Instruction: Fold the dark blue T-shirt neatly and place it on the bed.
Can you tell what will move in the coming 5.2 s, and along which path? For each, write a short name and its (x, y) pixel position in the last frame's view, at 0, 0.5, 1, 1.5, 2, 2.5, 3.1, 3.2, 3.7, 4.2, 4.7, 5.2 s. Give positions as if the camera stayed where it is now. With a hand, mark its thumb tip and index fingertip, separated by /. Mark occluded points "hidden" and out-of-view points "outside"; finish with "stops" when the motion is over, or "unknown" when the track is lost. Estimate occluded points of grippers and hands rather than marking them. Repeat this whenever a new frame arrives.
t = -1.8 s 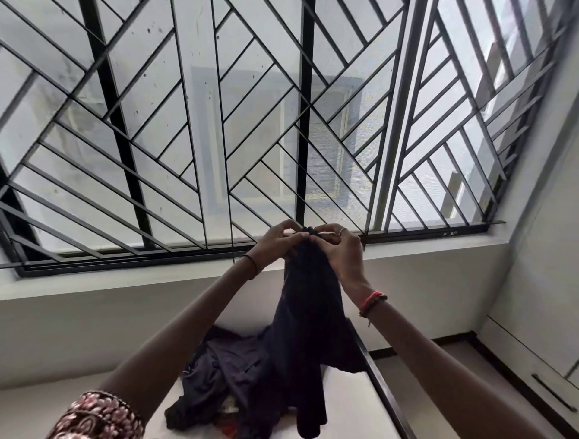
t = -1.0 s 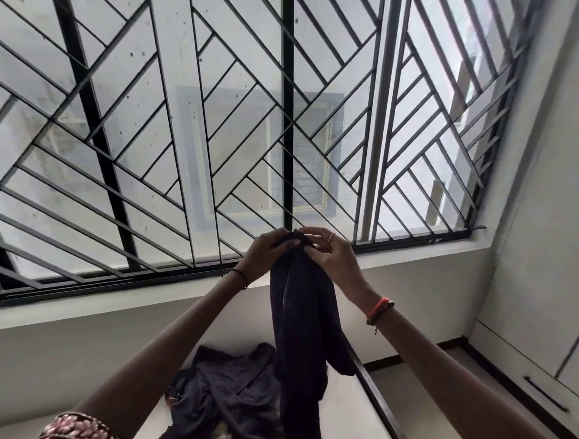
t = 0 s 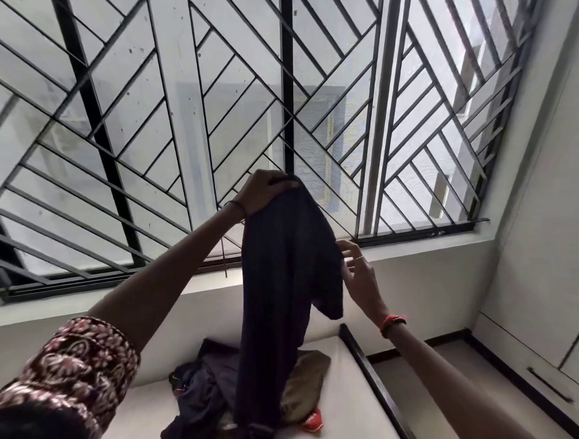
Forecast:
dark blue T-shirt: (282, 281) (293, 258) (294, 254) (294, 274) (279, 285) (306, 307) (296, 348) (292, 349) (315, 334) (352, 301) outside outside
left hand: (296, 184)/(291, 188) (298, 147)/(286, 163) (302, 143)/(298, 155) (283, 148)/(279, 154) (243, 207)/(248, 203) (243, 256)/(246, 252) (229, 289)/(237, 287) (228, 293)/(238, 292) (280, 271)/(283, 271) (303, 269)/(307, 267) outside outside
right hand: (341, 260)/(336, 243) (351, 264)/(341, 262) (312, 291)/(316, 290) (326, 287)/(324, 290) (373, 285)/(368, 280) (391, 294)/(387, 285) (384, 317)/(381, 308) (390, 325)/(377, 315) (394, 314)/(394, 312) (422, 306)/(422, 301) outside outside

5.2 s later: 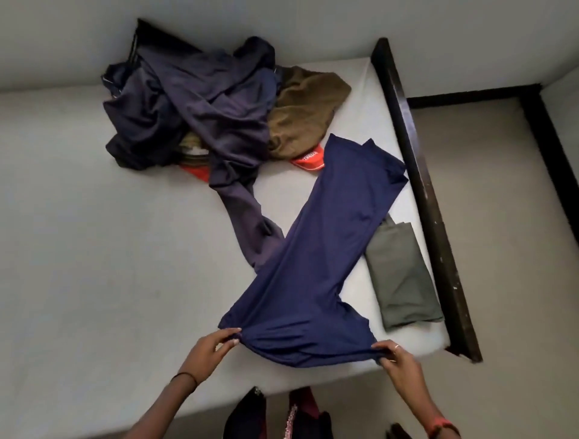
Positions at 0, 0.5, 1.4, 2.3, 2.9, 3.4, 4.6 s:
dark blue T-shirt: (312, 262) (318, 236) (314, 229) (325, 227) (326, 227) (329, 234) (330, 238)
left hand: (236, 343)/(243, 335) (242, 330)/(241, 328) (242, 303)/(237, 305) (268, 248)/(272, 262) (257, 251)/(265, 246) (293, 261)/(299, 258) (284, 254)/(278, 259)
right hand: (384, 368)/(370, 356) (346, 241)/(343, 235) (252, 317)/(252, 276) (302, 255)/(297, 262) (276, 299)/(287, 263) (293, 304)/(297, 272) (301, 284)/(313, 251)

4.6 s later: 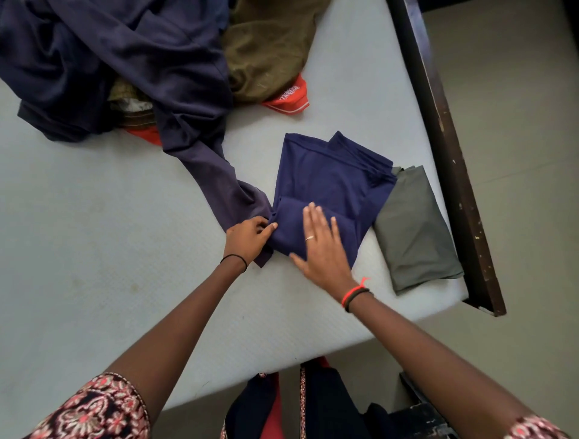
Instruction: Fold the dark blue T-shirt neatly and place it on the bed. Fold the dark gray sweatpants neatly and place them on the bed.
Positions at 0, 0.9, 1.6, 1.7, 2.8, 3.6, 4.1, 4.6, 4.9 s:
dark blue T-shirt: (327, 195) (343, 178) (344, 169) (346, 168) (454, 226) (438, 235) (408, 243) stops
dark gray sweatpants: (145, 63) (145, 63) (145, 63) (145, 63) (145, 63) (145, 63) (145, 63) (158, 57) (144, 47)
left hand: (273, 221)/(267, 227) (282, 220)/(286, 220) (321, 158)/(312, 158) (322, 153)/(315, 152) (406, 233)/(376, 213) (384, 269)/(373, 256) (229, 154)/(232, 162) (131, 55)/(129, 60) (159, 68)/(159, 68)
right hand: (297, 254)/(308, 213) (350, 163)/(337, 157) (334, 168)/(349, 155) (333, 166)/(347, 159) (440, 250)/(442, 231) (450, 272)/(471, 258) (348, 182)/(356, 184) (193, 54)/(197, 56) outside/(157, 55)

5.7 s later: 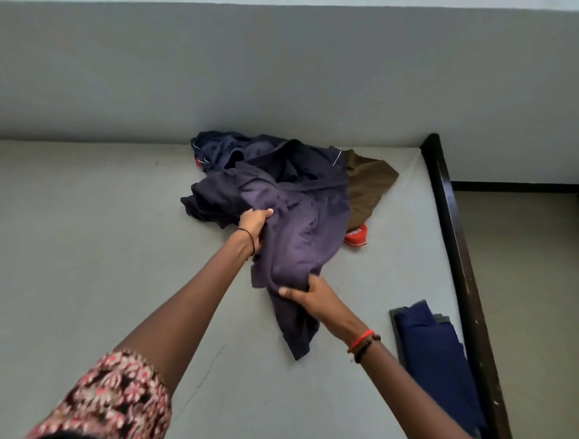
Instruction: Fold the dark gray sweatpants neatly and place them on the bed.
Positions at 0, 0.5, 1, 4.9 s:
dark gray sweatpants: (285, 226) (301, 258) (322, 191) outside
left hand: (274, 212)/(275, 212) (310, 268)/(305, 259) (263, 130)/(300, 99) unknown
right hand: (276, 290)/(282, 280) (301, 222)/(335, 231) unknown

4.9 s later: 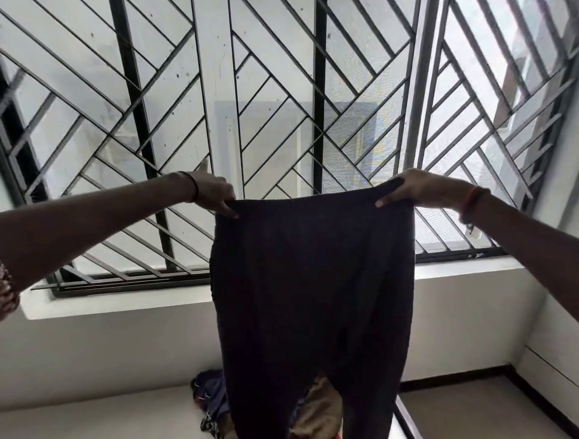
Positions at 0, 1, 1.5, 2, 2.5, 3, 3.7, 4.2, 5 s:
dark gray sweatpants: (315, 303) (335, 301) (338, 314) (329, 306) (333, 299) (334, 276) (314, 296) (300, 291) (299, 290)
left hand: (235, 214)/(219, 211) (239, 186)/(248, 181) (259, 197)/(259, 198) (313, 196)/(314, 194) (323, 167)/(324, 157) (350, 131)/(343, 121) (338, 130)/(332, 132) (315, 124)/(303, 128) (296, 119)/(291, 119)
right hand: (381, 208)/(377, 203) (421, 219)/(401, 210) (392, 207)/(394, 211) (337, 196)/(335, 197) (334, 161)/(331, 167) (356, 96)/(351, 112) (354, 276)/(351, 264) (340, 321)/(333, 316) (339, 345)/(338, 340)

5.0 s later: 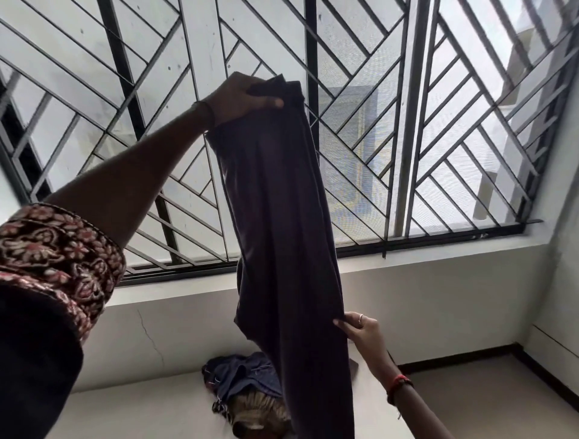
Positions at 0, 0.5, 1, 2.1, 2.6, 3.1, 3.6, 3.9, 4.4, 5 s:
dark gray sweatpants: (291, 272) (282, 306) (321, 373) (312, 329) (298, 333) (324, 411) (319, 406) (314, 375) (304, 342) (324, 408)
left hand: (279, 102)/(275, 102) (216, 168)/(197, 169) (305, 287)/(316, 281) (297, 252)/(297, 244) (251, 261)/(257, 254) (304, 338)/(322, 326) (323, 349)/(329, 344) (306, 312)/(306, 304) (272, 297)/(274, 290) (272, 325)/(256, 315)
right hand: (334, 325)/(333, 320) (343, 314)/(345, 312) (314, 295)/(314, 299) (326, 352)/(325, 345) (358, 354)/(356, 350) (330, 332)/(334, 346) (326, 342)/(331, 346) (361, 404)/(357, 397) (381, 357)/(374, 351) (381, 314)/(379, 309)

